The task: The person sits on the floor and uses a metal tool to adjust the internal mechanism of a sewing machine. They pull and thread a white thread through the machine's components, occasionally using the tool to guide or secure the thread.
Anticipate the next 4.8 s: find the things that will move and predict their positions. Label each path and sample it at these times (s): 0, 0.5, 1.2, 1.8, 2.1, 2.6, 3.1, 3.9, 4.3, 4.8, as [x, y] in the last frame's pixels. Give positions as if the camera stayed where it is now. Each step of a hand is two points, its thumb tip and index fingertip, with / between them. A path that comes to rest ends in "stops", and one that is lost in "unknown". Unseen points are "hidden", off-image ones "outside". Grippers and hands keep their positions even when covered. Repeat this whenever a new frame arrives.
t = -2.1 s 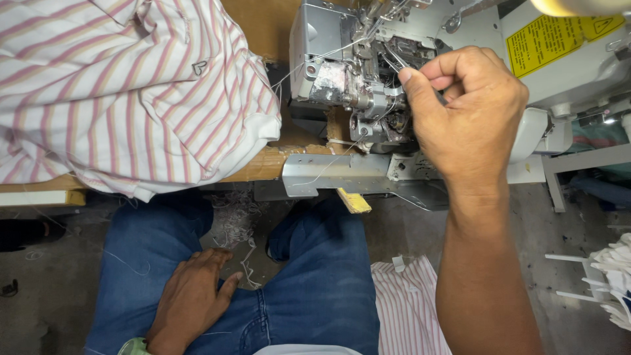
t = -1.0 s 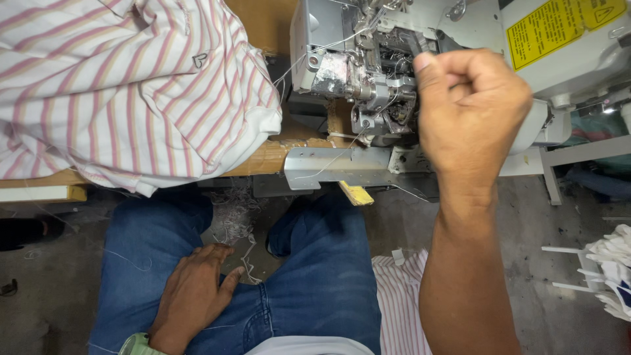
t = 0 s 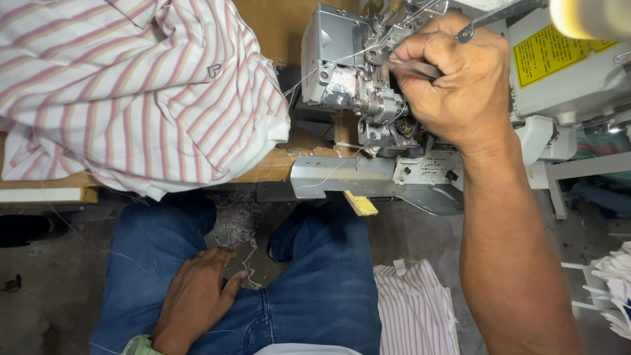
metal tweezers: [419, 70] [464, 60] [427, 59] [455, 51] [461, 67] [431, 54] [418, 52] [419, 52] [421, 47] [420, 56]
right hand: [401, 62]/[400, 66] [428, 49]/[429, 59] [399, 64]/[395, 62] [425, 45]/[432, 43] [428, 97]/[449, 69] [432, 60]/[440, 65] [418, 59]/[431, 60] [420, 60]/[432, 63] [422, 55]/[436, 63] [420, 64]/[464, 95]

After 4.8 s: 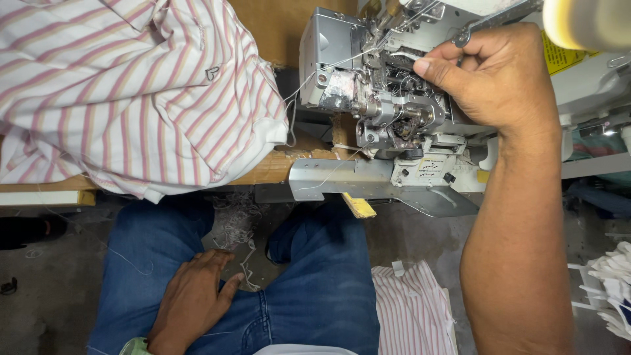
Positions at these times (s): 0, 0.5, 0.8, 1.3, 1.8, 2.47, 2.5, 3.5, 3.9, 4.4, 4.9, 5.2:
metal tweezers: [418, 59] [419, 50] [417, 56] [417, 54] [420, 60] [420, 55] [420, 55] [419, 56] [420, 52] [415, 55] [412, 58] [426, 46]
right hand: [418, 67]/[462, 97] [416, 57]/[437, 67] [418, 64]/[450, 83] [416, 61]/[432, 72] [419, 66]/[442, 82] [418, 64]/[439, 76] [419, 63]/[438, 72] [418, 66]/[437, 65] [420, 61]/[436, 63] [417, 62]/[431, 60] [412, 64]/[432, 70] [426, 55]/[442, 57]

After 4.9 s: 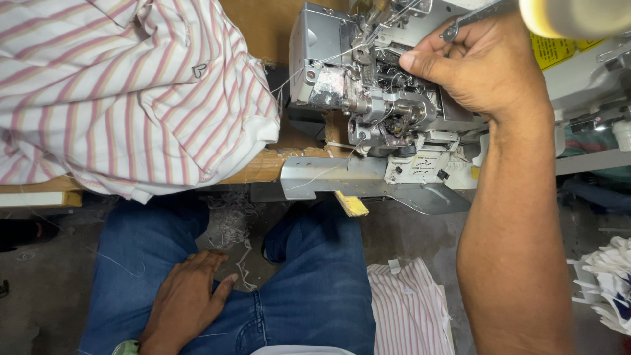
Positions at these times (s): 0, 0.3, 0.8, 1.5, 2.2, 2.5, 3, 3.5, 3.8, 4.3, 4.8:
metal tweezers: [402, 53] [416, 42] [407, 51] [404, 50] [406, 54] [406, 46] [409, 52] [408, 52] [414, 42] [410, 44] [417, 63]
right hand: [403, 60]/[422, 65] [416, 50]/[433, 53] [409, 61]/[430, 64] [403, 61]/[426, 65] [408, 63]/[429, 66] [407, 55]/[432, 66] [410, 61]/[433, 68] [407, 60]/[432, 61] [413, 52]/[436, 52] [409, 56]/[433, 55] [418, 73]/[437, 79]

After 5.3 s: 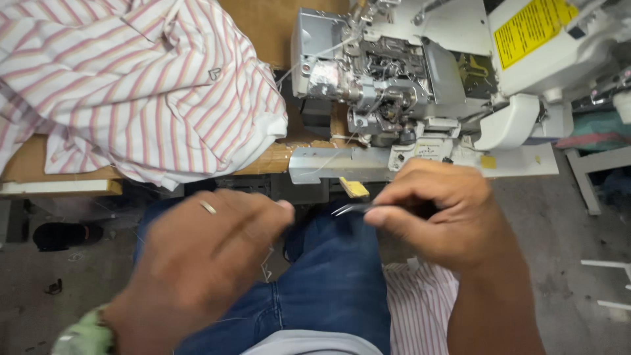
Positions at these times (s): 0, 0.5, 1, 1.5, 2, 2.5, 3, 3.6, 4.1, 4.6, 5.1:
metal tweezers: [367, 208] [467, 59] [485, 61] [461, 50] [298, 228] [250, 24] hidden hidden hidden hidden hidden
hinged metal machine cover: [317, 36] [317, 36] [317, 41] [288, 60] [277, 63] stops
white thread: [321, 54] [321, 54] [321, 54] [321, 54] [321, 54] [321, 54] [326, 51] [334, 45] [318, 58] [322, 55] [314, 59]
left hand: [282, 245]/[275, 229] [304, 30]/[281, 32] [322, 33]/[340, 57] [275, 32]/[267, 15] [288, 253]/[319, 227] [255, 37]/[192, 66] [289, 57]/[288, 71] [231, 58]/[242, 87] [266, 100]/[267, 118] [265, 106]/[266, 136] [266, 176]/[289, 216]
right hand: [366, 222]/[375, 219] [443, 58]/[449, 67] [438, 61]/[442, 66] [477, 56]/[453, 83] [304, 242]/[289, 238] [342, 242]/[341, 235] [346, 235]/[345, 231] [345, 232]/[344, 230] [344, 232]/[343, 231] [341, 232]/[341, 229] [343, 234]/[348, 233]

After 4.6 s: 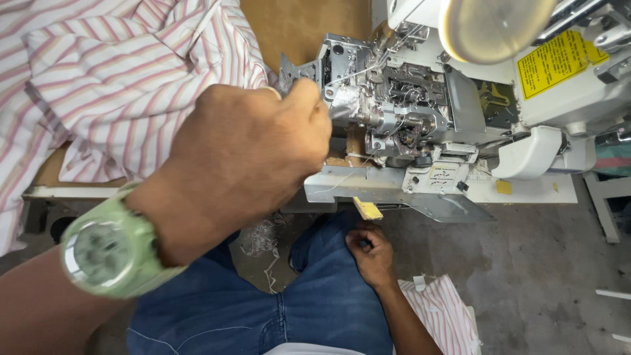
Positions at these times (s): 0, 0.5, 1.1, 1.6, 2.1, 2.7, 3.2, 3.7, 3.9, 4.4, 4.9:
metal tweezers: hidden hidden hidden [293, 195] [430, 244] [437, 162] [424, 102] [448, 120] [430, 109] [399, 141] [355, 215]
white thread: [346, 177] [346, 177] [346, 177] [346, 177] [346, 177] [388, 136] [383, 157] [384, 160] [386, 153] [377, 161] [341, 175]
left hand: [287, 125]/[286, 155] [285, 196]/[306, 237] [285, 143]/[285, 169] [277, 212]/[249, 233] [392, 277]/[399, 243] [376, 159]/[379, 157] [368, 191]/[370, 195] [373, 192]/[372, 196] [373, 194]/[372, 198] [365, 194]/[360, 185] [308, 193]/[312, 205]
right hand: [350, 244]/[350, 241] [352, 246]/[357, 245] [350, 244]/[350, 241] [345, 251]/[345, 246] [416, 259]/[392, 241] [446, 185]/[450, 170] [423, 111]/[429, 113] [456, 132]/[456, 138] [420, 110]/[433, 123] [405, 159]/[403, 155] [356, 244]/[347, 215]

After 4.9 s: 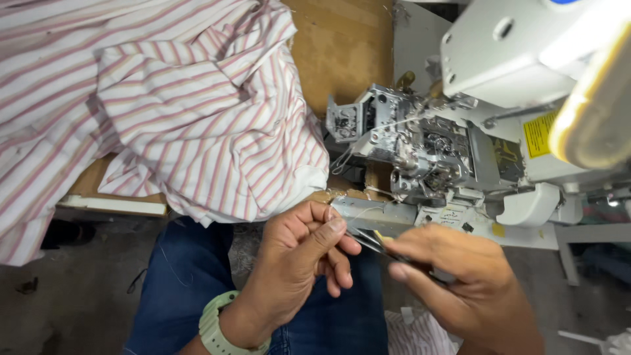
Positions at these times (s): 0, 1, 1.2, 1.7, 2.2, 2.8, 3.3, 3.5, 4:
metal tweezers: [392, 253] [491, 167] [458, 169] [473, 159] [451, 173] [464, 207] [449, 169] [453, 167] [471, 156]
white thread: [385, 126] [385, 126] [385, 126] [383, 138] [395, 135] [400, 131] [393, 127] stops
left hand: [343, 227]/[343, 237] [300, 284]/[297, 272] [301, 283]/[299, 271] [302, 282]/[300, 270] [298, 282]/[296, 271] [294, 279]/[290, 267] stops
right hand: [392, 281]/[385, 252] [468, 161]/[465, 160] [428, 159]/[436, 152] [442, 150]/[452, 140] [430, 165]/[431, 157] [431, 189]/[430, 184] [430, 158]/[432, 153] [429, 158]/[430, 150] [452, 150]/[445, 147]

